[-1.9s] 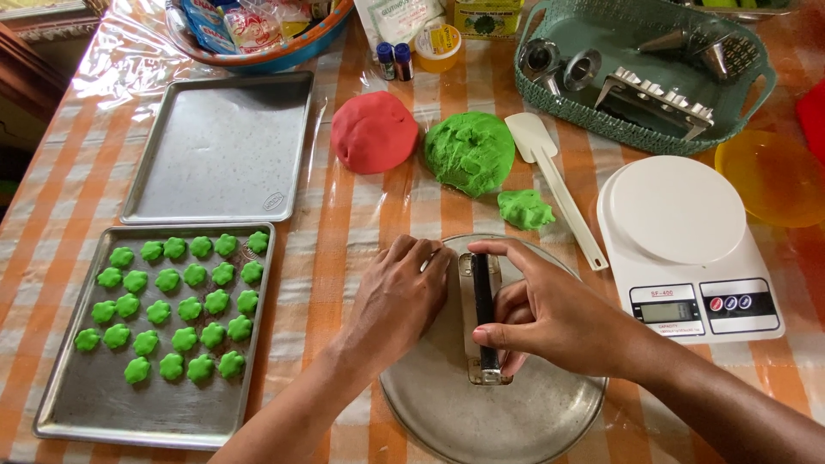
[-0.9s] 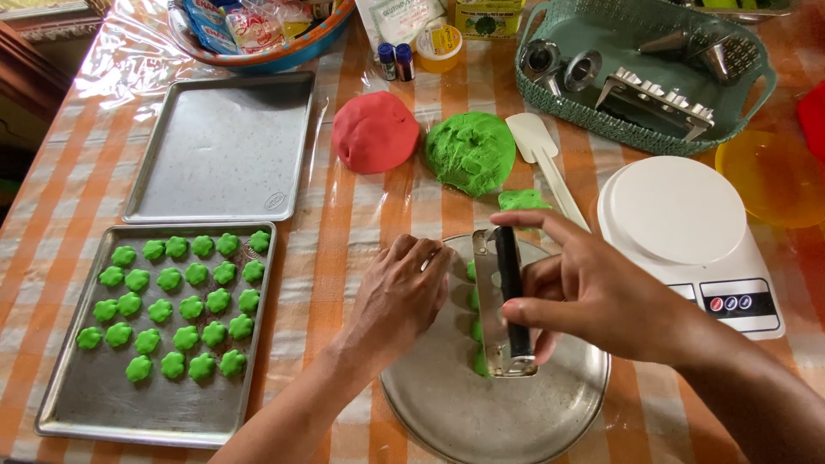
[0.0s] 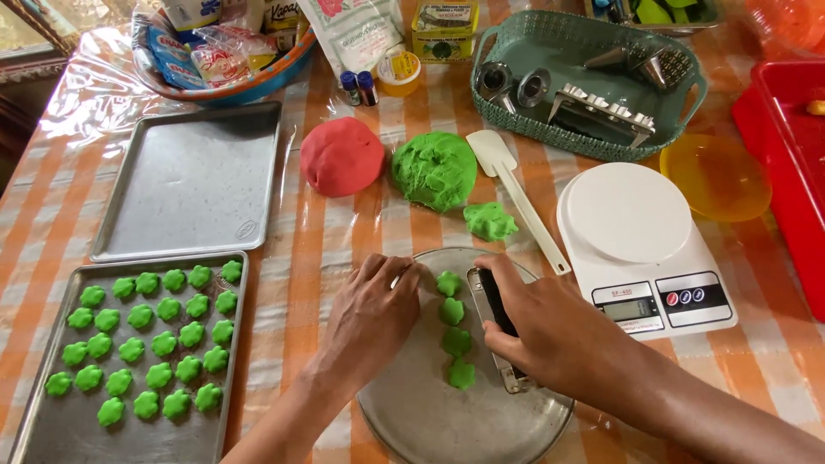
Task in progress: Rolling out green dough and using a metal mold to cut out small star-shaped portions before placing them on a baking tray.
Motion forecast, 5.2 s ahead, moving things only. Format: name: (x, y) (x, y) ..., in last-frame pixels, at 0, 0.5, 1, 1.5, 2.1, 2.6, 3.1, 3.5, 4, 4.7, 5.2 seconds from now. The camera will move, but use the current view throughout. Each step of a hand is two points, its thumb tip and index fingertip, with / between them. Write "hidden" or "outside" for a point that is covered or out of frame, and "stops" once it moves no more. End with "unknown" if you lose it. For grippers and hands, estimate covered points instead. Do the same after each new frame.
metal dough mold with black handle: (498, 329) (613, 90) (612, 85) (607, 95) stops
green star-shaped dough piece: (449, 282) (449, 282) (449, 282) (449, 282) (448, 284) (444, 271) (416, 268) (396, 274) (159, 365) (81, 406) hidden
left hand: (405, 289)/(420, 275) (415, 288)/(424, 268) (415, 289)/(420, 266) (420, 321)/(419, 272) (420, 339)/(415, 275) (419, 305)/(415, 265) (428, 281)/(427, 262) (403, 283)/(402, 271) (170, 377)/(166, 360) (82, 399)/(85, 394) (117, 331)/(114, 323)
right hand: (481, 325)/(475, 278) (629, 69)/(652, 38) (618, 75)/(638, 54) (458, 270)/(442, 250) (450, 299)/(444, 291) (446, 276)/(442, 256) (432, 277)/(432, 256) (433, 267)/(425, 256) (423, 283)/(413, 281) (417, 297)/(406, 292) (434, 283)/(431, 279)

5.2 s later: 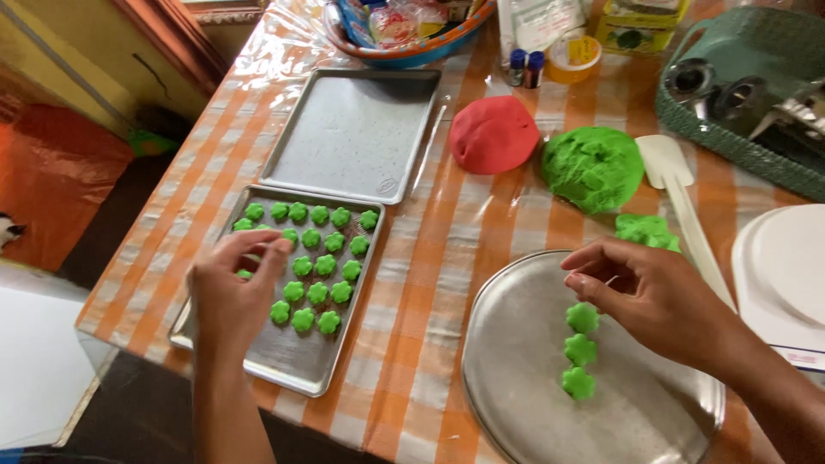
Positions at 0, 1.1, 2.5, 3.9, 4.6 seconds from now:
green star-shaped dough piece: (581, 317) (586, 318) (581, 241) (214, 295) (220, 296)
left hand: (287, 246)/(283, 238) (536, 330)/(562, 296) (577, 254)/(580, 240) (209, 291)/(205, 289) (552, 316)/(535, 312)
right hand: (571, 284)/(564, 279) (609, 329)/(566, 301) (609, 283)/(596, 264) (575, 298)/(567, 293) (597, 300)/(587, 298)

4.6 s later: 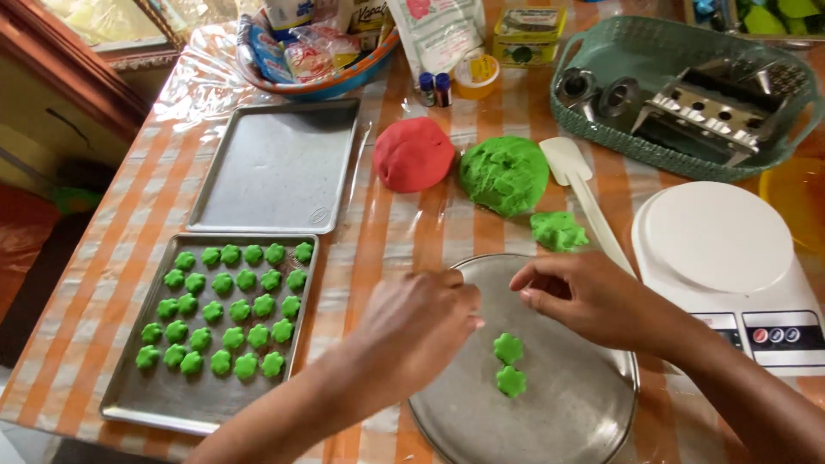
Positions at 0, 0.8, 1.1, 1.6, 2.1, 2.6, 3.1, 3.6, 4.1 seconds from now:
green star-shaped dough piece: (508, 348) (510, 352) (512, 296) (502, 276) (277, 343) (256, 408) (260, 398) stops
left hand: (480, 321)/(465, 319) (462, 374)/(463, 331) (519, 318)/(512, 282) (510, 285)/(510, 281) (280, 357)/(289, 348) (254, 421)/(269, 407) (261, 395)/(274, 374) (452, 341)/(456, 350) (465, 321)/(479, 318)
right hand: (520, 298)/(513, 297) (514, 367)/(519, 361) (519, 310)/(516, 292) (518, 292)/(510, 277) (513, 296)/(507, 293) (507, 301)/(501, 300) (510, 300)/(502, 298) (519, 307)/(513, 302) (525, 394)/(520, 393)

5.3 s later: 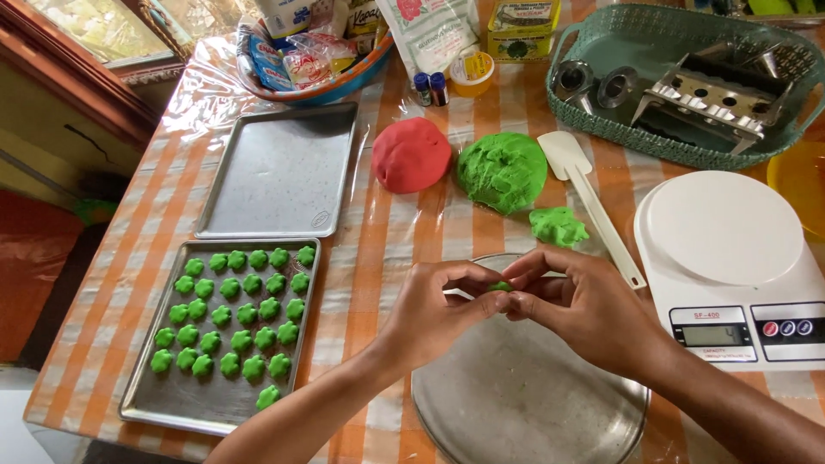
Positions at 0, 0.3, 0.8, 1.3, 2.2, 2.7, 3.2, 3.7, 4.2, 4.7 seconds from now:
green star-shaped dough piece: (499, 287) (471, 305) (238, 403) (242, 398) (245, 394) hidden hidden hidden hidden hidden
left hand: (510, 299)/(507, 279) (477, 306)/(481, 299) (245, 414)/(253, 403) (246, 402)/(250, 385) (462, 428)/(495, 306) (448, 415)/(483, 294) (440, 410)/(480, 294) stops
right hand: (512, 303)/(503, 280) (495, 307)/(490, 299) (493, 322)/(488, 321) (498, 321)/(493, 320) (581, 401)/(537, 302) (578, 375)/(542, 295) (782, 323)/(816, 298) (767, 328)/(819, 315) (761, 326)/(815, 303) (812, 325)/outside

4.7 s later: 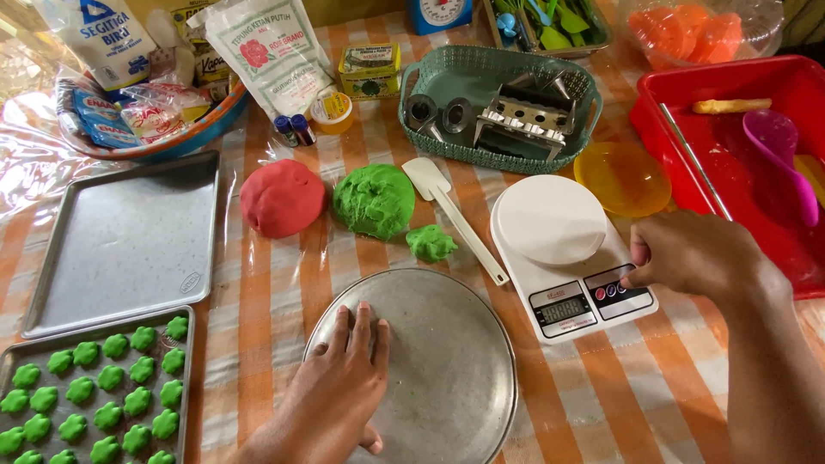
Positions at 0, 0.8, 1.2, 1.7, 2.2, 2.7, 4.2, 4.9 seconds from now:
small lump of green dough: (431, 242) (431, 242) (431, 242) (423, 245) (373, 291) (428, 353) (558, 205) (558, 205)
white plastic spatula: (454, 217) (454, 217) (454, 217) (454, 217) (454, 217) (454, 217) (449, 205) (400, 227)
left hand: (367, 450)/(379, 325) (370, 452)/(380, 324) (366, 452)/(378, 325) (381, 450)/(390, 319) (418, 326)/(405, 252) (463, 378)/(434, 330) (398, 251)/(348, 250) (375, 222)/(361, 226)
right hand: (628, 286)/(652, 270) (626, 288)/(651, 268) (588, 265)/(615, 256) (431, 266)/(403, 240) (387, 316)/(377, 264) (423, 265)/(347, 297) (456, 248)/(463, 216) (440, 303)/(414, 257)

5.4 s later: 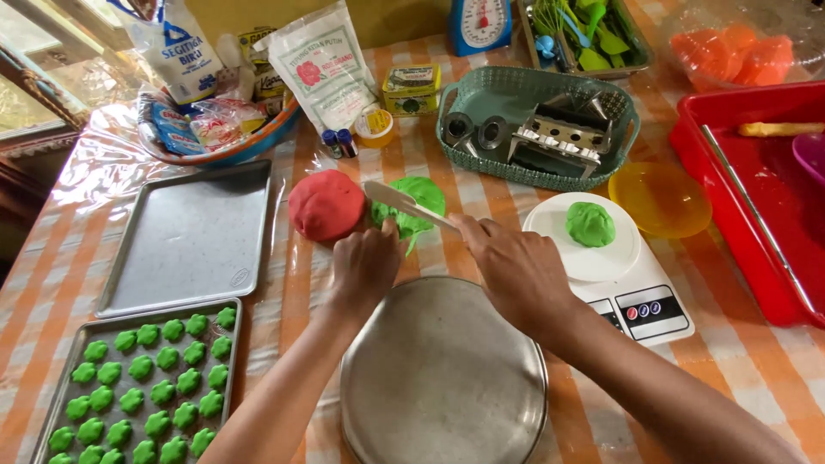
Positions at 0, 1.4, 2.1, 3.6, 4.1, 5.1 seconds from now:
white plastic spatula: (432, 217) (422, 247) (422, 259) (467, 262) stops
flat slice of green dough: hidden hidden (389, 258) (564, 247) stops
left hand: (403, 245)/(386, 236) (379, 271)/(378, 262) (363, 273)/(364, 271) (517, 212)/(517, 204) (516, 216)/(517, 218) (571, 252)/(556, 218)
right hand: (480, 248)/(466, 232) (473, 273)/(438, 244) (485, 283)/(437, 256) (441, 321)/(432, 313) (443, 318)/(440, 319) (455, 320)/(440, 317)

